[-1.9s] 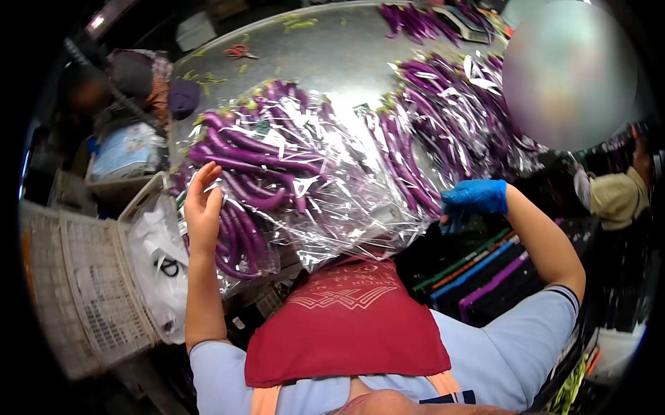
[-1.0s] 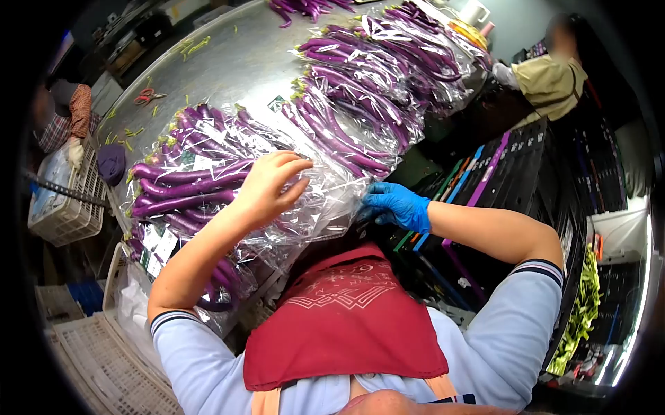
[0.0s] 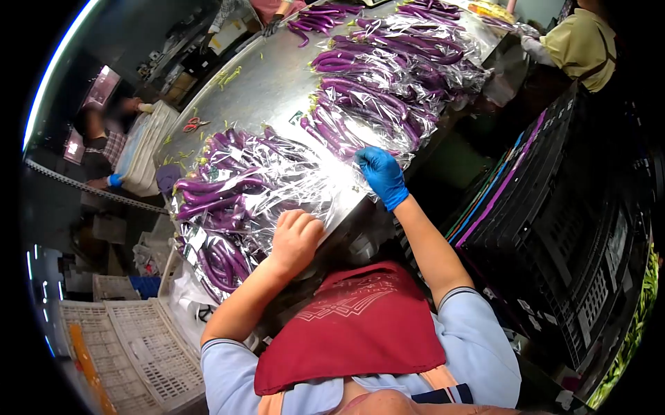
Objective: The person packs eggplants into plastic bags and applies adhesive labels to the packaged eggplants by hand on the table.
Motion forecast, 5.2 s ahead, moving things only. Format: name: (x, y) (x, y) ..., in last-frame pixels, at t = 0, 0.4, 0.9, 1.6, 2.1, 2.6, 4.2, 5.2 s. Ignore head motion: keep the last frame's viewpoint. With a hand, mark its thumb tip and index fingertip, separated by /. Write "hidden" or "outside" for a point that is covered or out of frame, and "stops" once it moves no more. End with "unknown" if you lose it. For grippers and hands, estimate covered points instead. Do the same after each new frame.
clear bag of eggplants: (239, 197) (242, 197) (249, 200) (231, 206) (170, 217) (131, 173) (281, 45) (280, 110)
left hand: (322, 232)/(320, 228) (300, 227)/(295, 223) (312, 253)/(310, 235) (316, 238)/(319, 225) (189, 221)/(196, 214) unknown
right hand: (357, 160)/(359, 157) (363, 182)/(362, 158) (337, 220)/(332, 223) (386, 250)/(380, 243) (318, 228)/(312, 219) (144, 204)/(140, 194) (277, 70)/(271, 64) (325, 94)/(314, 85)

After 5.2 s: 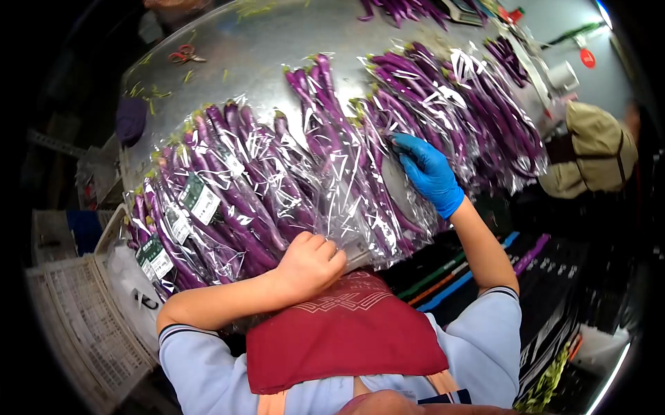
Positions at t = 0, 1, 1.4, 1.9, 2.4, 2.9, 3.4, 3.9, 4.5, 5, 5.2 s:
clear bag of eggplants: (330, 140) (353, 158) (339, 130) (328, 124) (324, 119) (314, 126) (316, 123) (318, 125) (315, 129) (308, 127) (294, 124)
left hand: (338, 264)/(336, 258) (353, 271)/(353, 271) (370, 267)/(372, 266) (374, 279)/(373, 275) (377, 275)/(376, 270) stops
right hand: (404, 160)/(399, 139) (364, 254)/(359, 241) (350, 175)/(347, 167) (336, 172)/(341, 165) (331, 173)/(329, 159) (348, 165)/(355, 148) (333, 175)/(325, 164) (353, 161)/(354, 155) (353, 152)/(343, 155) (323, 179)/(320, 168) (313, 187)/(312, 176)

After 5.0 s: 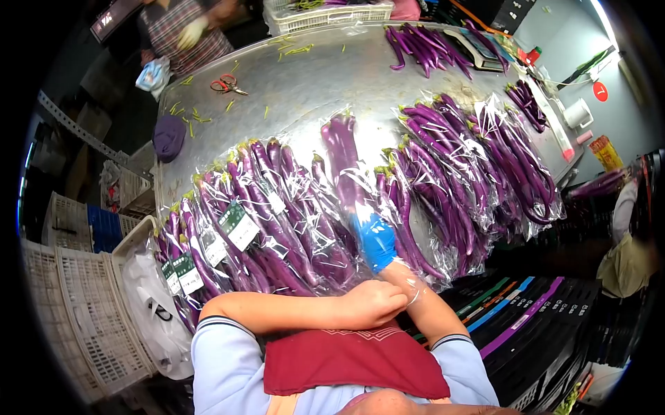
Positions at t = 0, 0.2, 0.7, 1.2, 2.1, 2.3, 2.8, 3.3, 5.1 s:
clear bag of eggplants: (348, 174) (334, 171) (347, 175) (364, 167) (377, 179) (377, 180) (372, 178) (365, 176) (332, 115)
left hand: (398, 311)/(400, 305) (401, 311)/(402, 304) (406, 300)/(404, 294) (407, 310)/(405, 303) (409, 319)/(411, 312) (409, 319)/(411, 312) (411, 316)/(410, 308) (415, 307)/(409, 303) unknown
right hand: (356, 223)/(355, 213) (347, 229)/(346, 219) (359, 215)/(361, 197) (366, 190)/(358, 184) (375, 225)/(373, 221) (371, 227)/(371, 222) (373, 217)/(375, 211) (359, 209)/(369, 203) (555, 7)/(550, 23)

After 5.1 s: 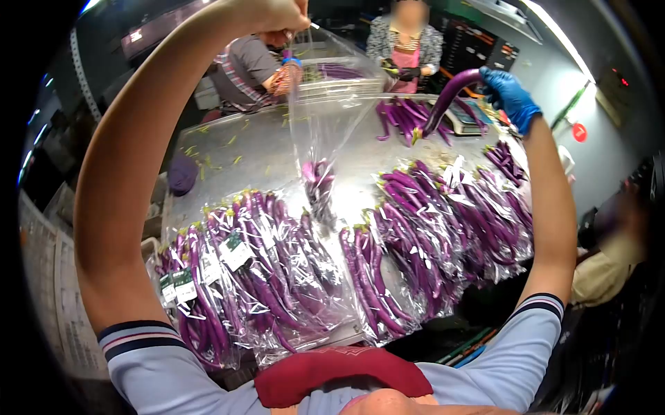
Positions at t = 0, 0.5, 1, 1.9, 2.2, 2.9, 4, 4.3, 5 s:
clear bag of eggplants: (319, 176) (287, 147) (313, 96) (334, 168) (332, 171) (332, 171) (332, 171) (332, 171) hidden
single long purple eggplant: (447, 95) (384, 109) (370, 135) (366, 126) (364, 134) hidden hidden hidden hidden
left hand: (302, 24)/(295, 27) (311, 2)/(301, 0) outside (312, 175)/(309, 179) (324, 207)/(320, 208) (236, 256)/(233, 245) (182, 297)/(183, 289) (170, 313)/(171, 304) (148, 345)/(151, 342)
right hand: (483, 66)/(482, 82) (388, 116)/(387, 121) (371, 146)/(372, 147) (363, 134)/(360, 139) (366, 153)/(371, 156) (367, 146)/(371, 138) (370, 160)/(369, 150) (356, 184)/(354, 181) (218, 245)/(218, 237)

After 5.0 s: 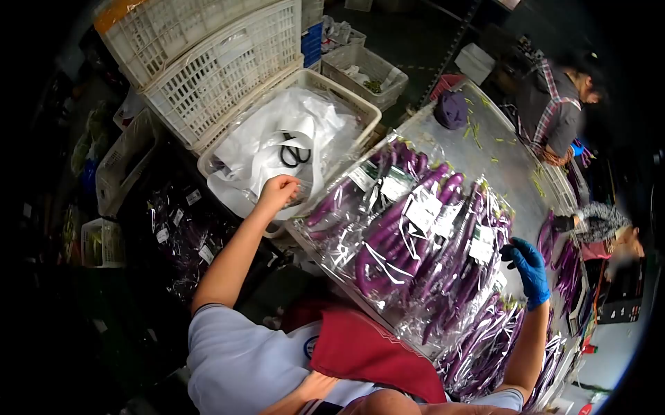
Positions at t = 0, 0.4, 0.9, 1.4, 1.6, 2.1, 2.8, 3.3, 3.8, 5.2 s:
black scissors: (293, 153) (293, 142) (281, 142) (524, 262) (527, 263) (545, 245) stops
strip of adhesive labels: (497, 287) (497, 287) (497, 287) (497, 287) (497, 287) (497, 287) (497, 287) hidden hidden (458, 344)
left hand: (294, 184)/(298, 183) (300, 158)/(301, 154) (264, 115)/(263, 110) (527, 262)/(523, 262) (530, 277)/(526, 263) (516, 264)/(515, 263) (512, 323)/(510, 322) (476, 249)/(476, 245) (404, 202)/(404, 195) (437, 385)/(451, 381)
right hand: (515, 253)/(510, 241) (476, 245)/(472, 236) (491, 265)/(485, 251) (546, 284)/(538, 275) (539, 274)/(536, 270) (540, 260)/(536, 258) (479, 346)/(478, 343) (484, 333)/(484, 331) (492, 333)/(492, 330) (453, 368)/(458, 364)

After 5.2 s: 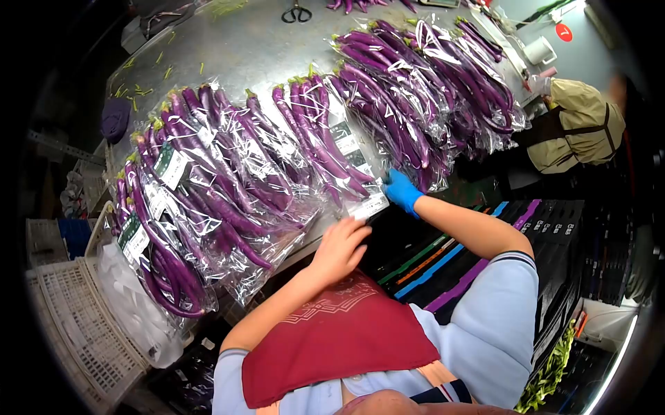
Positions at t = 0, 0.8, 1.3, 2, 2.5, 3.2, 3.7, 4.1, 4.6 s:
strip of adhesive labels: (355, 166) (377, 277) (379, 286) (367, 285) (347, 305) (349, 278) (353, 271) (353, 258) (347, 263)
left hand: (363, 248)/(367, 227) (370, 264)/(379, 258) (369, 314)/(379, 307) (353, 312)/(362, 309) (342, 303)/(352, 298) (342, 277)/(348, 276) (348, 274)/(350, 273) (347, 263)/(349, 263) (348, 268)/(341, 272)
right hand: (380, 187)/(381, 176) (397, 323)/(381, 314) (385, 250)/(377, 254) (387, 267)/(392, 269) (349, 295)/(351, 286) (353, 256)/(351, 248) (327, 67)/(331, 66) (318, 145)/(318, 143) (320, 154)/(331, 116)

